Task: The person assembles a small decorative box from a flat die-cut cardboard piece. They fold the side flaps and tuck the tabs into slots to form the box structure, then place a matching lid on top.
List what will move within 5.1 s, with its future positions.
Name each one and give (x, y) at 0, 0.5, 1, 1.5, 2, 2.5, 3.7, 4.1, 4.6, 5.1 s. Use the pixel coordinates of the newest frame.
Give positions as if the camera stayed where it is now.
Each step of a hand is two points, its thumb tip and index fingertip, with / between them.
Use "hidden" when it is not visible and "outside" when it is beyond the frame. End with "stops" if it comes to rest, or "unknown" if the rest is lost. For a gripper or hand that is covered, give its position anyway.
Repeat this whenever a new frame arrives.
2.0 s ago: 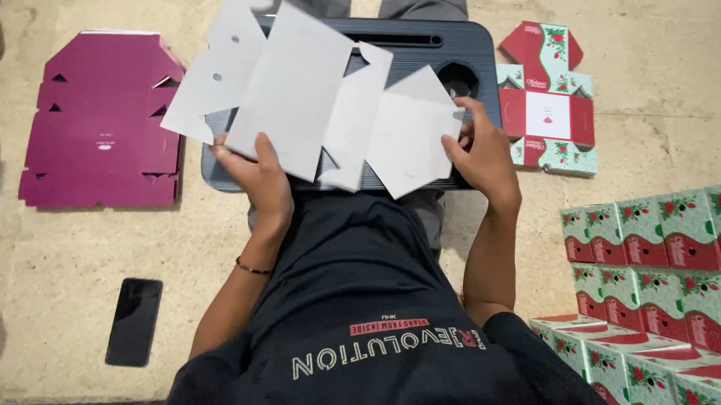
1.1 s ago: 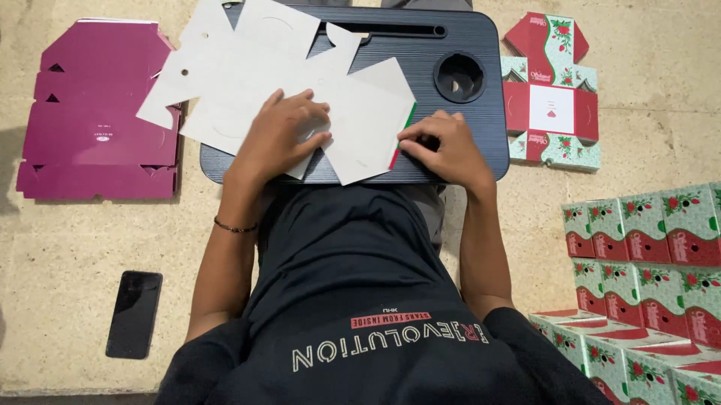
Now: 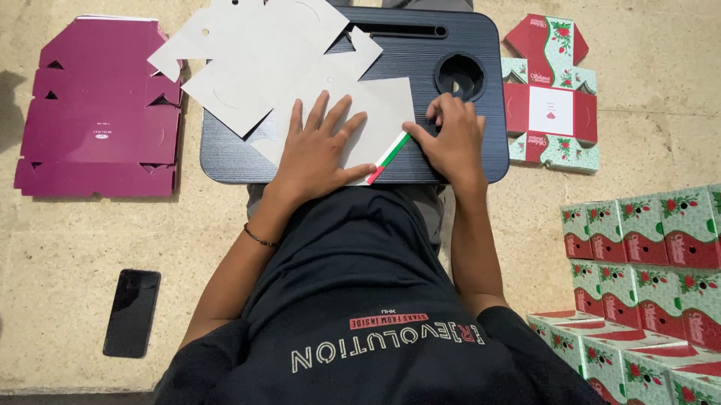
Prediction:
red and mint floral die-cut cardboard box blank with white inside: (293, 81) (292, 81) (295, 81) (294, 82) (292, 82) (291, 81) (304, 87) (323, 74) (338, 94) (336, 95)
right hand: (401, 127)/(430, 120) (408, 129)/(435, 131) (371, 172)/(400, 161) (390, 143)/(411, 150) (406, 120)/(426, 134) (389, 143)/(414, 143) (417, 123)/(424, 88) (422, 120)/(437, 90) (388, 141)/(400, 115) (407, 118)/(417, 108)

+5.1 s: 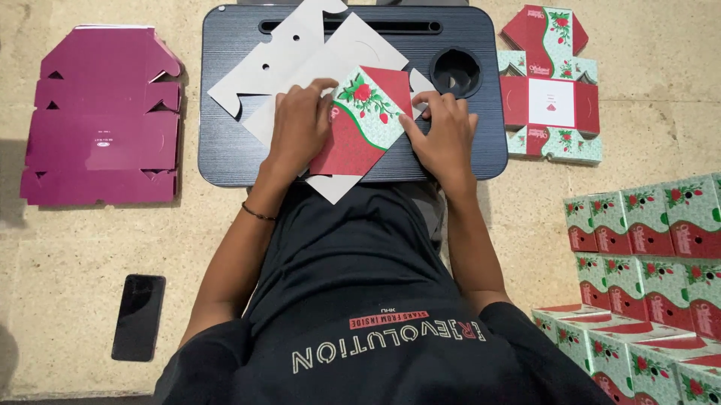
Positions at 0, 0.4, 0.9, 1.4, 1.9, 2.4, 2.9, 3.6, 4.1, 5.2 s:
red and mint floral die-cut cardboard box blank with white inside: (330, 96) (332, 100) (331, 100) (330, 100) (329, 101) (329, 100) (332, 100) (343, 86) (351, 87) (339, 98)
left hand: (328, 97)/(336, 86) (355, 123)/(349, 83) (358, 127)/(347, 82) (356, 126)/(347, 83) (352, 126)/(345, 83) (354, 127)/(345, 83) (352, 129)/(350, 91) (331, 116)/(364, 106) (336, 156)/(359, 133) (347, 117)/(353, 85)
right hand: (402, 116)/(412, 106) (357, 164)/(377, 112) (380, 149)/(396, 104) (405, 124)/(421, 88) (386, 134)/(398, 99) (348, 175)/(356, 128) (367, 160)/(385, 107) (406, 127)/(418, 145) (398, 117)/(402, 127) (333, 189)/(336, 155)

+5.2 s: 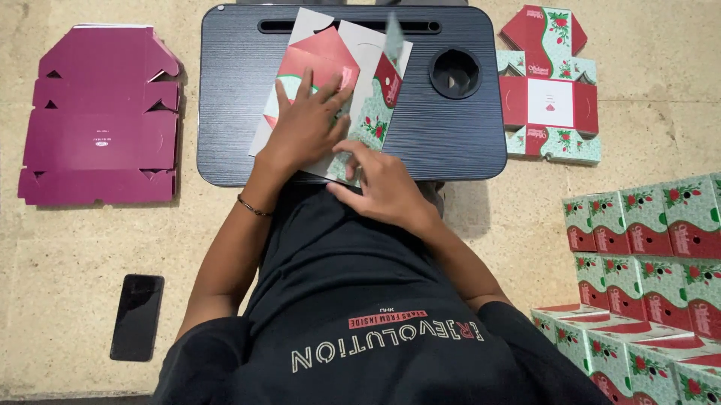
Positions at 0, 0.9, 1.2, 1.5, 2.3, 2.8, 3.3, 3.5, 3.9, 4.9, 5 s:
red and mint floral die-cut cardboard box blank with white inside: (338, 97) (337, 98) (328, 95) (328, 105) (325, 108) (326, 108) (326, 108) (326, 108) (326, 108) (313, 84) (313, 77)
left hand: (346, 116)/(352, 85) (352, 99)/(361, 74) (353, 99)/(344, 57) (353, 132)/(354, 90) (349, 136)/(350, 96) (350, 136)/(349, 97) (349, 136)/(350, 96) (349, 135)/(350, 96) (350, 136)/(349, 96) (180, 34)/(201, 58) (191, 46)/(205, 68)
right hand: (332, 188)/(335, 154) (352, 149)/(364, 116) (335, 166)/(340, 135) (362, 134)/(383, 128) (391, 111)/(408, 117) (390, 114)/(407, 115) (359, 142)/(376, 137) (387, 117)/(404, 121) (343, 156)/(370, 150) (354, 180)/(390, 90) (359, 147)/(405, 83)

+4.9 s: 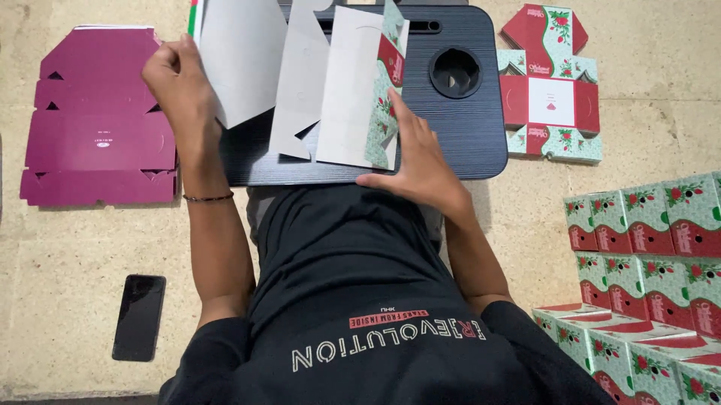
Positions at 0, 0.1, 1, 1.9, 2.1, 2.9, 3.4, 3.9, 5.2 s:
red and mint floral die-cut cardboard box blank with white inside: (313, 84) (314, 77) (339, 89) (348, 89) (337, 87) (348, 89) (339, 90) (348, 97) (354, 103)
left hand: (180, 36)/(201, 59) (191, 47)/(205, 69) (284, 105)/(286, 95) (326, 85)/(296, 45) (318, 85)/(272, 45) (338, 94)/(294, 39) (327, 96)/(282, 46) (335, 103)/(293, 53) (336, 108)/(306, 48)
right hand: (355, 180)/(390, 90) (359, 147)/(406, 83) (351, 155)/(339, 141) (341, 179)/(326, 167) (333, 186)/(320, 170) (412, 110)/(433, 76) (414, 91)/(438, 44) (412, 105)/(433, 48) (364, 145)/(392, 91)

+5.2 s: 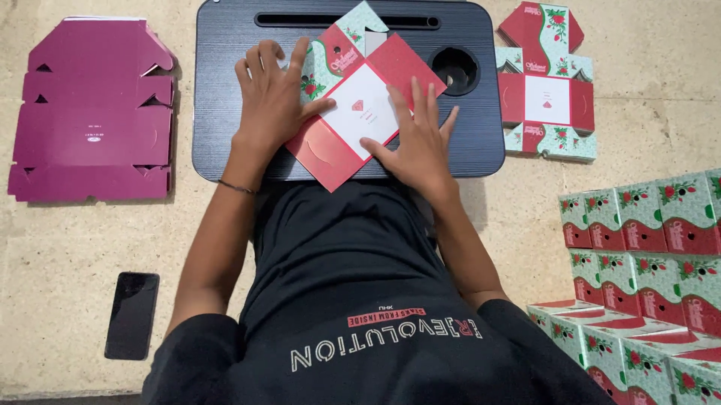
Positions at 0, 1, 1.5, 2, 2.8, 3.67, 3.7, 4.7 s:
red and mint floral die-cut cardboard box blank with white inside: (351, 99) (344, 97) (344, 97) (343, 96) (343, 95) (343, 95) (343, 95) (330, 94)
left hand: (334, 104)/(303, 42) (344, 118)/(330, 70) (343, 118)/(328, 72) (343, 117)/(326, 71) (343, 118)/(326, 70) (341, 118)/(325, 71) (341, 117)/(325, 71) (288, 69)/(290, 75)
right hand: (362, 142)/(390, 87) (376, 138)/(394, 86) (379, 133)/(397, 88) (388, 128)/(400, 85) (389, 123)/(404, 77) (376, 137)/(401, 81) (376, 139)/(400, 81) (380, 177)/(385, 108)

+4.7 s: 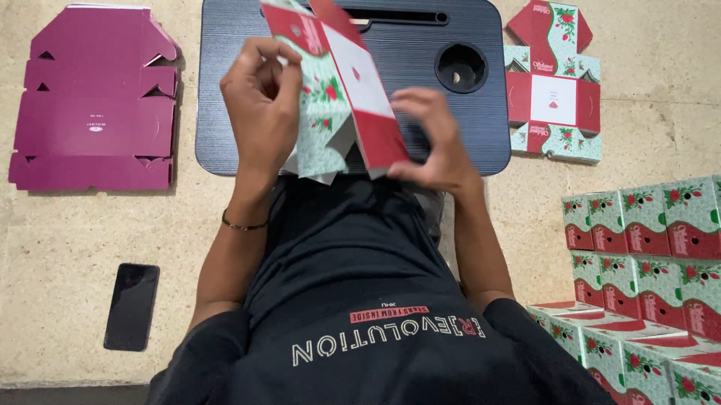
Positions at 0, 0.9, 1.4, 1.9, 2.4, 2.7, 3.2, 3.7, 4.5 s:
red and mint floral die-cut cardboard box blank with white inside: (336, 88) (336, 74) (341, 63) (350, 60) (358, 65) (358, 65) (368, 67) stops
left hand: (294, 62)/(297, 67) (283, 190)/(290, 154) (322, 149)/(313, 142) (346, 163)/(345, 161) (351, 168)/(355, 147) (354, 168)/(348, 160) (353, 165)/(335, 167) (353, 165)/(350, 150) (355, 159)/(335, 162)
right hand: (384, 174)/(391, 104) (419, 92)/(426, 88) (390, 121)/(398, 116) (370, 144)/(370, 104) (365, 139)/(376, 103) (376, 108)/(393, 82) (385, 108)/(384, 81) (379, 111)/(382, 82) (346, 156)/(361, 95)

